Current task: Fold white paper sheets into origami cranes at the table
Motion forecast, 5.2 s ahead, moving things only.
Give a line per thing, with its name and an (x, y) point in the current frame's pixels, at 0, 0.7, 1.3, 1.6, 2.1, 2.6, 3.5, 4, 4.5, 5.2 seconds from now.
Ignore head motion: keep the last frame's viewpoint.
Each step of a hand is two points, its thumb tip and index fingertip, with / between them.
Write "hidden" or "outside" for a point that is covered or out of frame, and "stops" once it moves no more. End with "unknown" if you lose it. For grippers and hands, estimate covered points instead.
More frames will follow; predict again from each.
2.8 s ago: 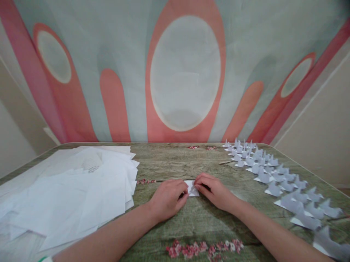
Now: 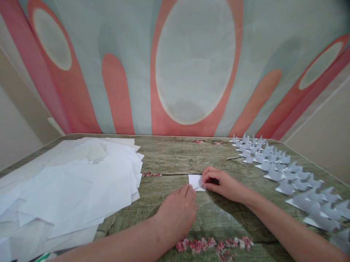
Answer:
left hand: (194, 208)/(196, 195) (199, 208)/(199, 191) (199, 207)/(198, 188) (200, 207)/(197, 190) (200, 206)/(196, 192) (200, 206)/(196, 193) (200, 206)/(197, 190) (199, 200)/(198, 190) (199, 202)/(197, 192) (189, 187)/(198, 182)
right hand: (204, 186)/(203, 187) (201, 181)/(204, 184) (202, 181)/(203, 184) (202, 180)/(203, 183) (201, 181)/(202, 180) (201, 181)/(202, 181) (221, 192)/(201, 183) (210, 190)/(202, 184) stops

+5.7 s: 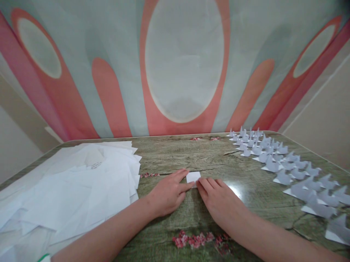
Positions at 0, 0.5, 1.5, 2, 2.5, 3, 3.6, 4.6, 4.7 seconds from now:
left hand: (184, 192)/(196, 185) (186, 184)/(194, 175) (187, 184)/(189, 183) (188, 188)/(192, 190) (189, 182)/(192, 184) (188, 180)/(190, 183) (188, 180)/(190, 180) (188, 185)/(190, 183) (188, 188)/(191, 182)
right hand: (208, 193)/(199, 186) (205, 190)/(195, 181) (202, 185)/(191, 181) (197, 183)/(190, 180) (198, 183)/(190, 180) (200, 185)/(191, 179) (202, 184)/(191, 183) (209, 195)/(193, 187) (209, 195)/(193, 188)

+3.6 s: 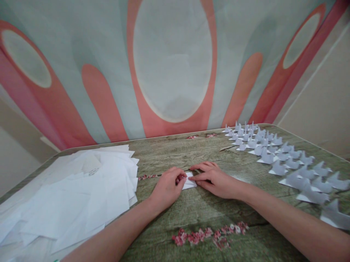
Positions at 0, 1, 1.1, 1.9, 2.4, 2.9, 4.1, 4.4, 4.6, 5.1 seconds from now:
left hand: (185, 179)/(187, 179) (185, 184)/(187, 181) (185, 187)/(188, 180) (185, 189)/(186, 186) (185, 189)/(186, 189) (182, 183)/(185, 176) (184, 179)/(186, 175) stops
right hand: (199, 181)/(188, 182) (206, 192)/(190, 186) stops

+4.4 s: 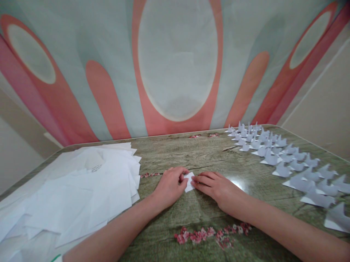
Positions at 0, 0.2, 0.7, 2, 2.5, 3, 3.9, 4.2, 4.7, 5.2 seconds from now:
left hand: (187, 178)/(189, 175) (186, 179)/(189, 175) (187, 180)/(191, 173) (181, 192)/(190, 183) (179, 192)/(189, 182) (183, 192)/(192, 182) (188, 188)/(183, 178) (190, 190)/(186, 176) (193, 190)/(194, 186) (193, 191)/(195, 187)
right hand: (205, 191)/(191, 185) (206, 191)/(191, 185) (206, 191)/(191, 186) (204, 193)/(190, 186) (211, 191)/(196, 188) (212, 181)/(199, 181) (200, 192)/(194, 190) (200, 188)/(201, 183) (202, 186)/(200, 189) (202, 188)/(204, 193)

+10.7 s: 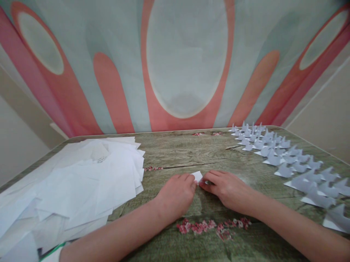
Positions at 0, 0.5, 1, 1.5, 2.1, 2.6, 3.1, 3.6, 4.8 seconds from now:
small folded white origami paper: (196, 178) (196, 178) (198, 178) (199, 181) (198, 184) (199, 186) (197, 186) (198, 184) (199, 184)
left hand: (194, 190)/(196, 188) (190, 189)/(195, 183) (188, 192)/(192, 184) (187, 188)/(193, 180) (190, 187)/(199, 177) (194, 187)/(197, 189) (193, 187)/(195, 186) (197, 193)/(195, 186) (196, 188)/(198, 188)
right hand: (206, 189)/(203, 190) (209, 188)/(205, 188) (212, 174)/(199, 169) (206, 178)/(198, 170) (207, 189)/(201, 189) (207, 193)/(202, 193) (205, 188)/(202, 191) (205, 185)/(206, 190) (206, 184)/(207, 187)

